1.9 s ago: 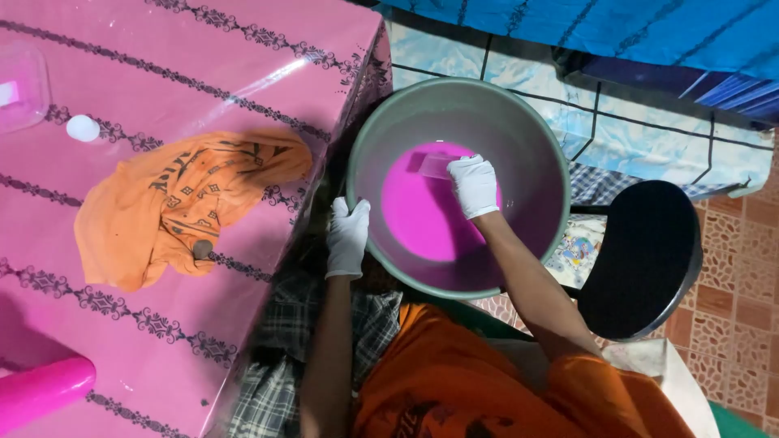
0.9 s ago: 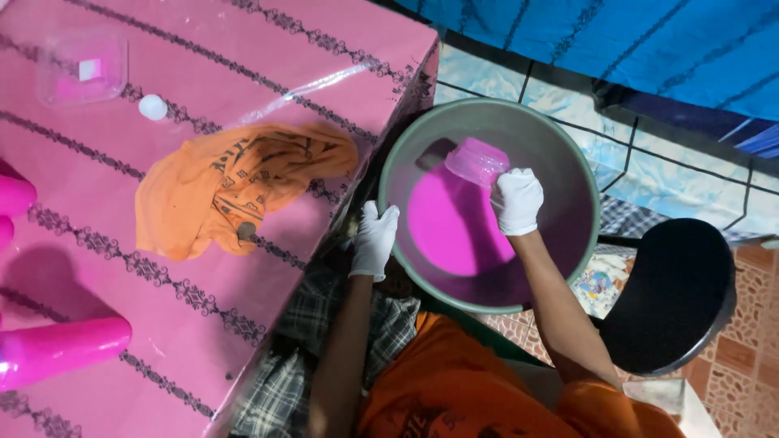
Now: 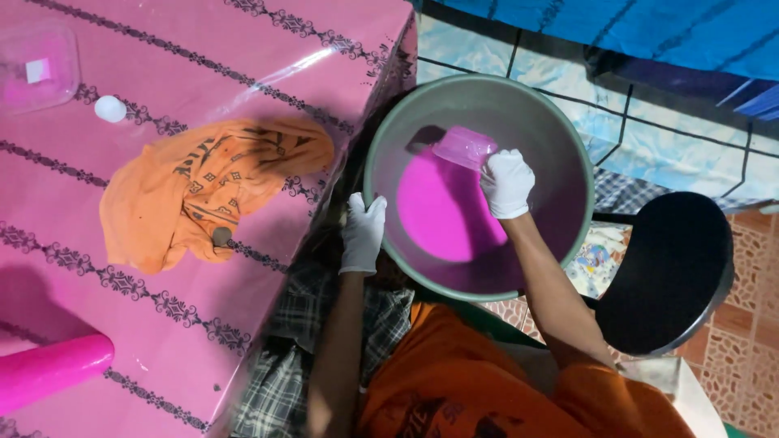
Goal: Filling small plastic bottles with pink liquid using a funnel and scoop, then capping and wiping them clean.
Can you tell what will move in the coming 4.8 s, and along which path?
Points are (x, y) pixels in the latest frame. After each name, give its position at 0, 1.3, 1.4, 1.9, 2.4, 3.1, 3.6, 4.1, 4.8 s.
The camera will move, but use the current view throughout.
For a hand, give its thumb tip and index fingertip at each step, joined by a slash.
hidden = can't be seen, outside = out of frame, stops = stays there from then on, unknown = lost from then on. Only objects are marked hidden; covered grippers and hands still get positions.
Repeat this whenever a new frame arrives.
clear plastic scoop container: (465, 148) (470, 144) (471, 149) (462, 160) (477, 163) (421, 73) outside outside outside
left hand: (383, 198)/(366, 197) (382, 198)/(364, 197) (385, 197)/(366, 196) (384, 195)/(368, 196) (388, 200)/(369, 200) (346, 210)/(358, 221) (316, 372)/(314, 367) outside outside
right hand: (497, 162)/(499, 169) (495, 162)/(498, 166) (496, 163)/(498, 171) (492, 164)/(498, 168) (506, 161)/(508, 156) (471, 69)/(467, 78) (30, 6)/(23, 8) outside/(10, 3) outside

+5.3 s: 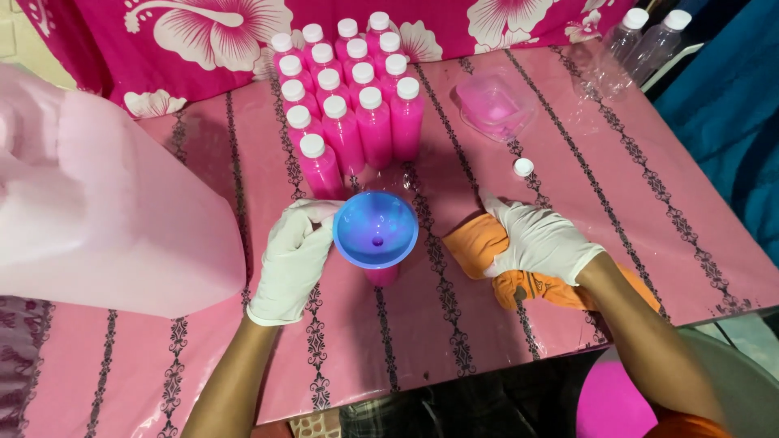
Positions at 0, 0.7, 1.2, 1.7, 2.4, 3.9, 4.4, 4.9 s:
blue funnel: (375, 230) (368, 213) (374, 204) (371, 194) (373, 202) (373, 213) (388, 198) (392, 197)
uncapped bottle of pink liquid: (381, 275) (381, 275) (381, 275) (381, 275) (381, 275) (384, 252) stops
left hand: (348, 218)/(350, 210) (332, 202)/(330, 195) (332, 203)/(339, 201) (326, 193)/(331, 193) (327, 201)/(334, 199) (414, 254)/(385, 232) (418, 255)/(387, 227) (417, 258)/(383, 225)
right hand: (484, 276)/(484, 212) (480, 241)/(496, 187) (506, 218)/(490, 205) (505, 219)/(500, 197) (470, 233)/(490, 152) (351, 265)/(334, 188) (375, 251)/(350, 154) (381, 241)/(353, 153)

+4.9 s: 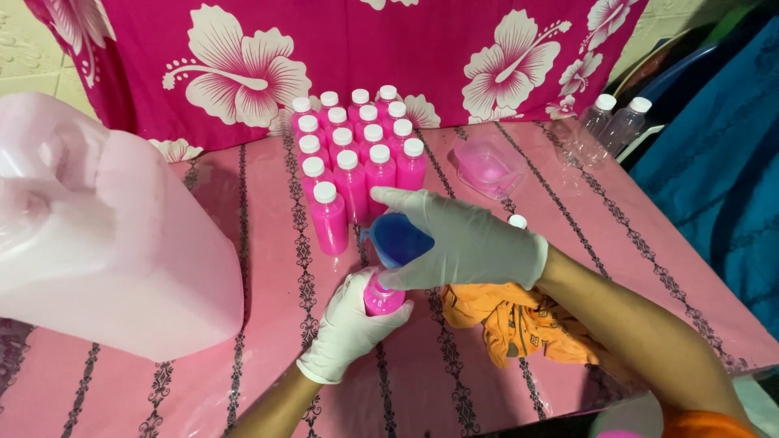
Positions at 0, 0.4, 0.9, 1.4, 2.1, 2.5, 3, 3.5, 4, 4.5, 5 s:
blue funnel: (398, 240) (397, 241) (395, 242) (398, 238) (471, 177) (508, 145) (474, 152) (488, 159) stops
orange printed cloth: (516, 320) (516, 320) (516, 320) (516, 320) (516, 320) (516, 320) (516, 320) (516, 320) (515, 310) (539, 305) (541, 307)
left hand: (415, 307)/(382, 273) (408, 308)/(384, 271) (411, 306)/(400, 282) (411, 305)/(403, 280) (410, 306)/(399, 277) (406, 308)/(396, 283) (408, 306)/(395, 284) (408, 304)/(391, 286) (405, 301)/(390, 292) (408, 305)/(389, 278) (409, 308)/(387, 272)
right hand: (387, 281)/(362, 199) (378, 284)/(372, 193) (378, 289)/(368, 195) (380, 284)/(371, 195) (474, 158)/(452, 154) (485, 152)/(515, 132) (449, 176)/(496, 110) (482, 230)/(508, 234) (503, 280)/(508, 262) (494, 317)/(481, 322) (479, 298)/(469, 307)

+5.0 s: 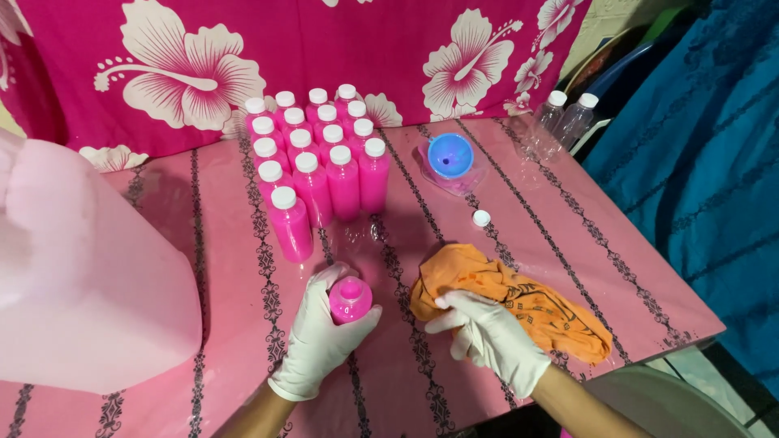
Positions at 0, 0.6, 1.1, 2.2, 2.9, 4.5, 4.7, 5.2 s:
uncapped bottle of pink liquid: (351, 302) (353, 304) (352, 302) (368, 334) (364, 338) (370, 338) (363, 335) (359, 329)
orange printed cloth: (506, 299) (509, 301) (486, 311) (443, 311) stops
left hand: (377, 311)/(352, 276) (379, 310)/(361, 291) (375, 306)/(355, 273) (389, 344)/(382, 320) (389, 360)/(390, 320) (395, 371)/(376, 254) (390, 366)/(381, 308) (400, 337)/(378, 308)
right hand: (446, 295)/(437, 305) (464, 271)/(450, 291) (447, 342)/(465, 348) (387, 315)/(413, 332) (393, 319)/(407, 321) (398, 338)/(393, 329) (408, 341)/(395, 333) (399, 340)/(389, 334)

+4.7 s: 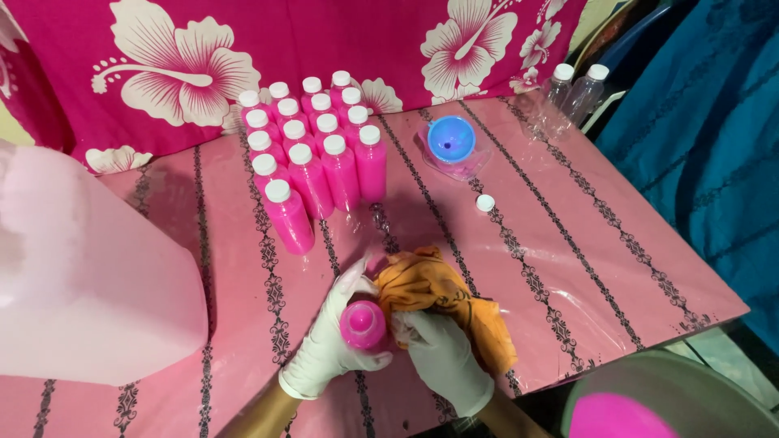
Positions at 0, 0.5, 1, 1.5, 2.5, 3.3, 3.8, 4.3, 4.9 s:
uncapped bottle of pink liquid: (363, 326) (359, 320) (354, 321) (353, 323) (347, 330) (362, 354) (409, 365) (420, 322) (396, 262)
orange printed cloth: (443, 298) (446, 302) (431, 295) (425, 295) (445, 301) (444, 308) (440, 289) (457, 303) (453, 297)
left hand: (390, 356)/(379, 299) (401, 326)/(377, 299) (388, 336)/(382, 302) (372, 320)/(385, 302) (366, 318)/(343, 311) (377, 333)/(362, 331) (432, 344)/(416, 331) (407, 279)/(395, 276) (412, 239)/(382, 257)
right hand: (411, 330)/(398, 323) (401, 329)/(391, 324) (449, 301)/(439, 275) (452, 341)/(443, 333) (417, 337)/(433, 342) (404, 338)/(403, 346) (402, 312)/(411, 316) (428, 302)/(409, 304) (421, 309)/(442, 328)

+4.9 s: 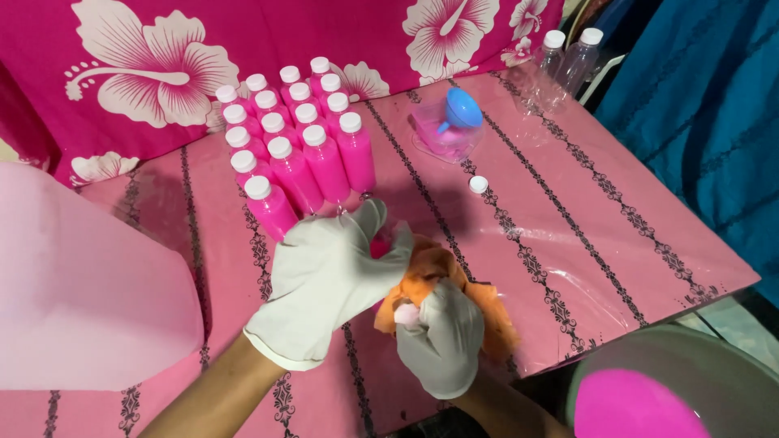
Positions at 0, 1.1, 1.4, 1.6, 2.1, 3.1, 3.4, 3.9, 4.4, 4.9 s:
uncapped bottle of pink liquid: (380, 253) (368, 249) (365, 247) (371, 238) (374, 244) (345, 260) (381, 328) (455, 329) (442, 319) (318, 280)
orange printed cloth: (444, 286) (440, 290) (434, 290) (437, 284) (439, 291) (439, 282) (467, 270) (420, 350) (415, 343) (445, 300)
left hand: (396, 228)/(366, 250) (372, 206)/(347, 217) (364, 201)/(343, 215) (366, 207)/(353, 221) (371, 211)/(353, 222) (364, 230)/(331, 237) (414, 307)/(374, 303) (490, 322)/(455, 302) (462, 291)/(440, 286) (343, 259)/(293, 264)
right hand: (412, 300)/(434, 317) (369, 310)/(390, 334) (386, 317)/(393, 329) (339, 299)/(367, 296) (394, 300)/(377, 311) (474, 275)/(486, 283) (471, 237)/(470, 222) (440, 245)/(413, 246) (449, 311)/(438, 281) (536, 253)/(513, 257)

